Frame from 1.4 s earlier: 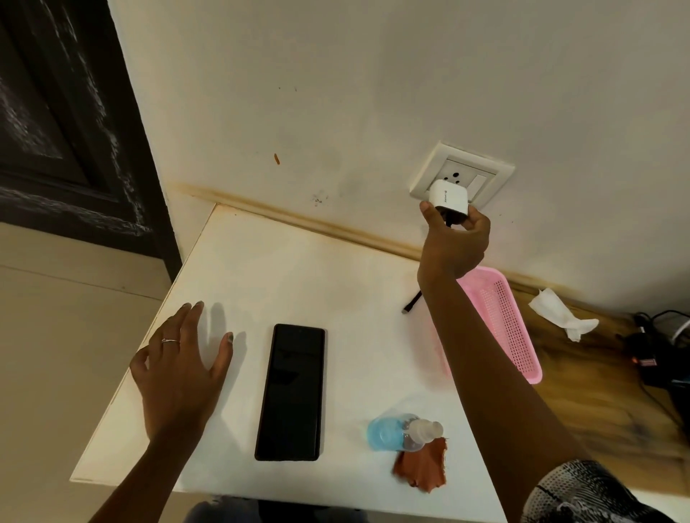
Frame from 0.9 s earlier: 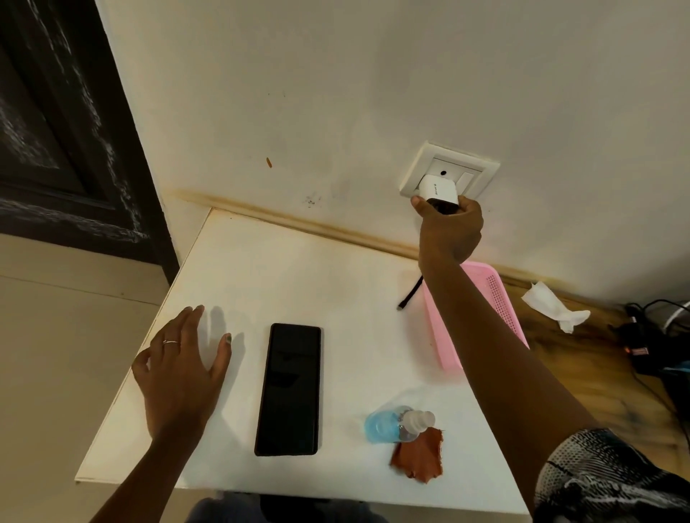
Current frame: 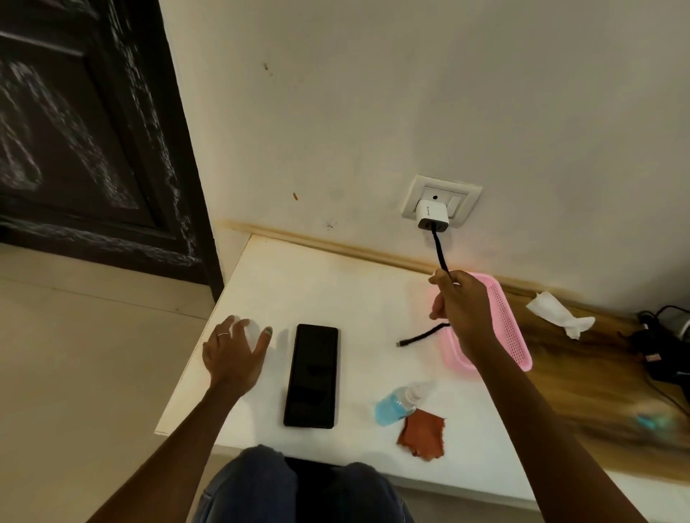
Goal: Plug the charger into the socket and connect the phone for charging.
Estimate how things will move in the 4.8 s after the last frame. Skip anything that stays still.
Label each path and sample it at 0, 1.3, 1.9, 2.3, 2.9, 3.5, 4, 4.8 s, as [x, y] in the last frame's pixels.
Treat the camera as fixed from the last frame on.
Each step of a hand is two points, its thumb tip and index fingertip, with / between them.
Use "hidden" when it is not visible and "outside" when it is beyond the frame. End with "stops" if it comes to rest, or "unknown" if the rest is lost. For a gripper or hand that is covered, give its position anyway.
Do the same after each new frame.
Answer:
black charging cable: [444, 270] [388, 321] [385, 327] [396, 339] [402, 350] [397, 341] [390, 335] [391, 336]
left hand: [267, 331]/[248, 325] [294, 379]/[295, 392] [280, 368]/[296, 378] [285, 365]/[327, 376] [283, 362]/[328, 378] [279, 355]/[337, 384] [291, 354]/[343, 385] [298, 357]/[340, 377]
right hand: [440, 274]/[430, 280] [334, 393]/[336, 393] [332, 392]/[324, 394] [348, 403]/[341, 411] [331, 460]/[333, 448] [335, 420]/[338, 405] [336, 416]/[333, 407] [337, 430]/[339, 432]

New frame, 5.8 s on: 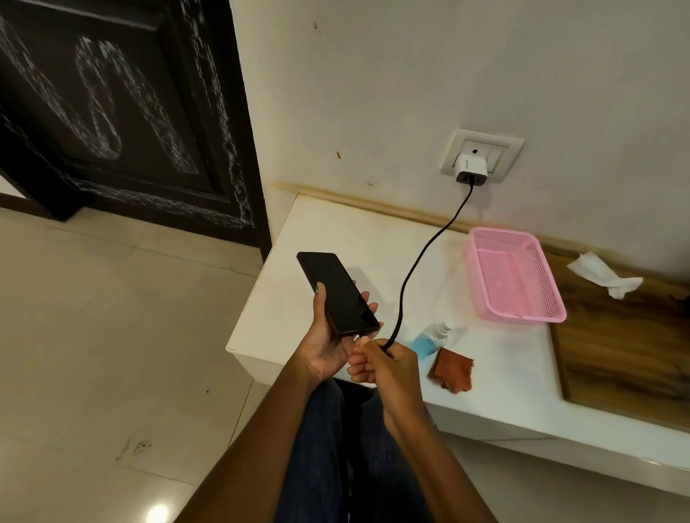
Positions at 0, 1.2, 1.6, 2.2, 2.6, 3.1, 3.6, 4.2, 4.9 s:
black charging cable: [412, 270] [436, 281] [466, 287] [468, 293] [473, 293] [468, 290] [466, 291] [466, 284] [460, 282]
black smartphone: [339, 293] [363, 252] [368, 252] [370, 252] [372, 253] [369, 253] [369, 253] [367, 251] [364, 247]
left hand: [327, 285]/[361, 288] [344, 241]/[380, 241] [350, 241]/[388, 240] [350, 242]/[387, 240] [351, 242]/[389, 241] [345, 243]/[386, 241] [347, 243]/[388, 241] [343, 242]/[384, 240] [341, 238]/[384, 235]
right hand: [364, 338]/[354, 350] [452, 168]/[484, 169] [455, 181]/[490, 175] [477, 178]/[480, 182] [473, 178]/[476, 186] [484, 217]/[488, 174] [473, 225]/[479, 175] [464, 234]/[475, 219] [472, 285]/[472, 274]

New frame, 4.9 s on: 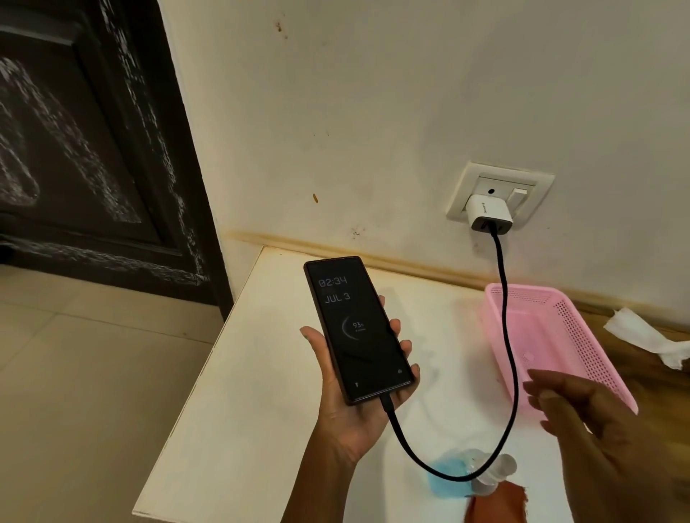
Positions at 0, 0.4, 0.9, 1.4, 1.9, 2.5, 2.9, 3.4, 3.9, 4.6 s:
black charging cable: [515, 388] [519, 384] [519, 385] [561, 365] [556, 369] [533, 342] [530, 326] [503, 315] [513, 329] [513, 329]
black smartphone: [358, 328] [351, 326] [352, 323] [329, 318] [331, 329] [331, 344] [338, 347] [345, 352] stops
left hand: [323, 319]/[384, 306] [315, 320]/[376, 301] [323, 317]/[380, 304] [309, 317]/[357, 301] [310, 329]/[352, 313] [318, 352]/[346, 336] [331, 353]/[354, 347] [356, 362]/[356, 370] [355, 369]/[364, 389] [359, 371]/[372, 387]
right hand: [536, 394]/[529, 371] [503, 376]/[517, 353] [489, 385]/[503, 359] [543, 387]/[539, 350] [538, 380]/[541, 369] [518, 342]/[528, 333] [523, 327]/[533, 316] [502, 322]/[516, 308] [487, 367]/[518, 335] [489, 357]/[522, 323]

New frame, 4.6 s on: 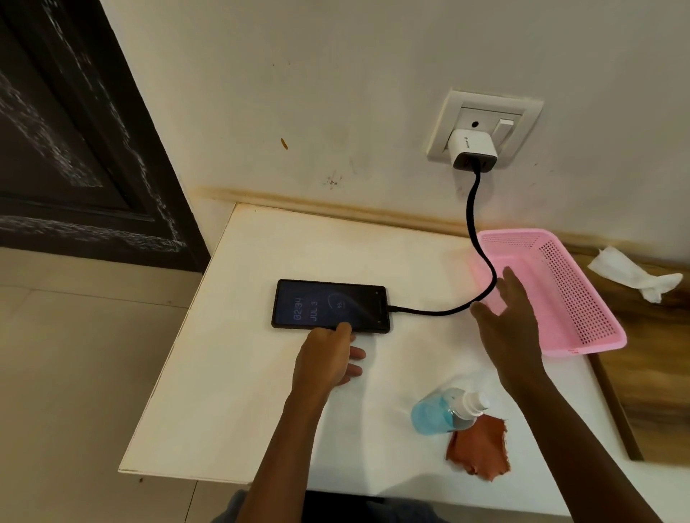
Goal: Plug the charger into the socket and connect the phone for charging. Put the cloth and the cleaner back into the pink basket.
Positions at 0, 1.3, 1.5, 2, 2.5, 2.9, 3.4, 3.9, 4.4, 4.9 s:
rust-brown cloth: [480, 446] [480, 446] [476, 444] [567, 472] [609, 448] [578, 312] [544, 326] [537, 325] stops
left hand: [342, 323]/[355, 338] [385, 366]/[387, 357] [376, 390]/[378, 379] [559, 494]/[504, 446] [574, 410]/[566, 411] [606, 334]/[565, 301] [589, 355]/[558, 321] [583, 349]/[523, 312] [460, 432]/[495, 433] [463, 431]/[444, 383]
right hand: [472, 301]/[506, 265] [492, 417]/[497, 396] [475, 418]/[490, 398] [565, 455]/[575, 438] [635, 435]/[612, 415] [591, 310]/[590, 305] [577, 346]/[566, 333] [573, 366]/[576, 335] [486, 445]/[498, 397] [453, 418]/[473, 379]

